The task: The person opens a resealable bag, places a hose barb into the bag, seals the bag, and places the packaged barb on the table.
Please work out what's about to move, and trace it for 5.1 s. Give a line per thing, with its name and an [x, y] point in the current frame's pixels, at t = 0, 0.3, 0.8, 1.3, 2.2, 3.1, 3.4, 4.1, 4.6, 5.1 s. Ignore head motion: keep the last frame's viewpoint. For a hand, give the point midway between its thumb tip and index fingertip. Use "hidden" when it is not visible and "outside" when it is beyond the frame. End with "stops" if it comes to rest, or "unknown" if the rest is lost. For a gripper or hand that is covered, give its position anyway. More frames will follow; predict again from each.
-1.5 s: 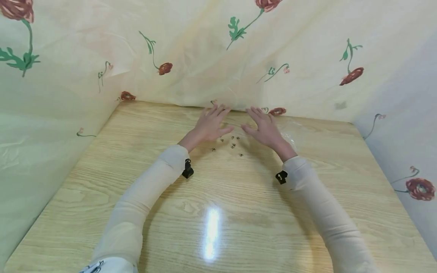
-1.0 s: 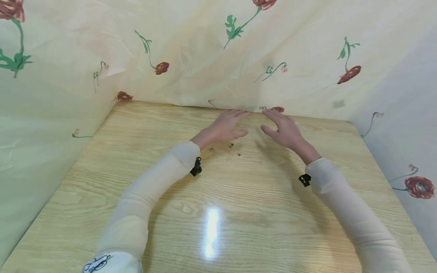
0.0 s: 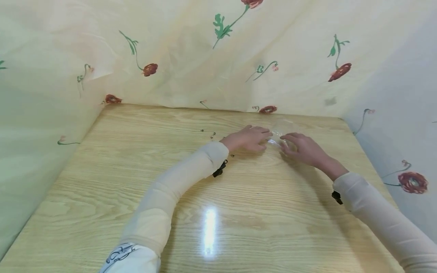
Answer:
clear resealable plastic bag: [280, 132] [280, 132] [275, 135] [266, 136] [264, 137] [262, 134] [261, 133] [259, 133] [253, 126] [243, 119]
left hand: [277, 140] [276, 143] [269, 145] [259, 148] [261, 147] [261, 145] [261, 143] [262, 140] [258, 132] [249, 123]
right hand: [289, 144] [288, 148] [282, 151] [275, 154] [273, 152] [273, 142] [273, 141] [270, 139] [264, 131] [255, 124]

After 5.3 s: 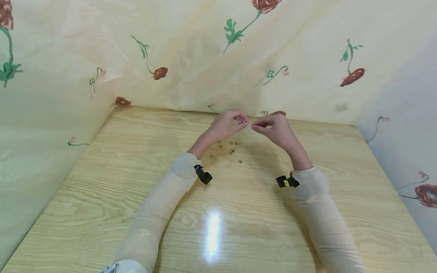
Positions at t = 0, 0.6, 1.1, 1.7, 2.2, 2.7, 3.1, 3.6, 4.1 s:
clear resealable plastic bag: [249, 121] [239, 119] [239, 115] stops
left hand: [255, 124] [249, 117] [245, 114] [246, 114] [245, 116] stops
right hand: [260, 127] [252, 124] [252, 119] [248, 117] [246, 120] stops

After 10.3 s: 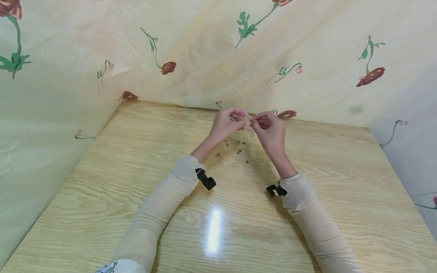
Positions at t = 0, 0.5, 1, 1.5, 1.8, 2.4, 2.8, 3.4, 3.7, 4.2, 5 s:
clear resealable plastic bag: [249, 119] [250, 117] [250, 117] [247, 118] [248, 119] [245, 120] [243, 119] [236, 123] [231, 123] [227, 123] [226, 123]
left hand: [252, 119] [250, 118] [250, 116] [260, 118] [264, 121] [258, 119] [256, 119] [246, 123] [241, 124] stops
right hand: [261, 119] [267, 116] [266, 117] [264, 118] [261, 118] [258, 117] [260, 115] [262, 114] [260, 117] [256, 129] [252, 148]

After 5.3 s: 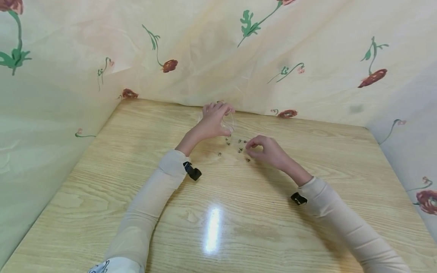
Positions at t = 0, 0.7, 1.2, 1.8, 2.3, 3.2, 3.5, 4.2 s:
small metal hose barb: [248, 160] [248, 160] [247, 159] [247, 160] [248, 159] [247, 155] [247, 152] [248, 145]
right hand: [254, 150] [253, 159] [255, 161] [255, 161] [256, 161] [255, 156] [256, 153] [255, 147]

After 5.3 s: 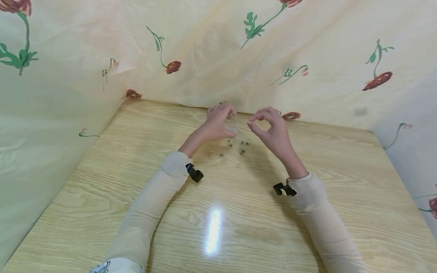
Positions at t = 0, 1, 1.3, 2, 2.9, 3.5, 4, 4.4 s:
clear resealable plastic bag: [232, 124] [238, 130] [237, 131] [237, 131] [237, 129] stops
small metal hose barb: [249, 122] [243, 122] [242, 123] [240, 124] hidden hidden hidden hidden
left hand: [242, 124] [248, 130] [248, 131] [250, 132] [248, 129] stops
right hand: [256, 123] [252, 123] [250, 123] [249, 125] [252, 123] [258, 129] [258, 136] [255, 142]

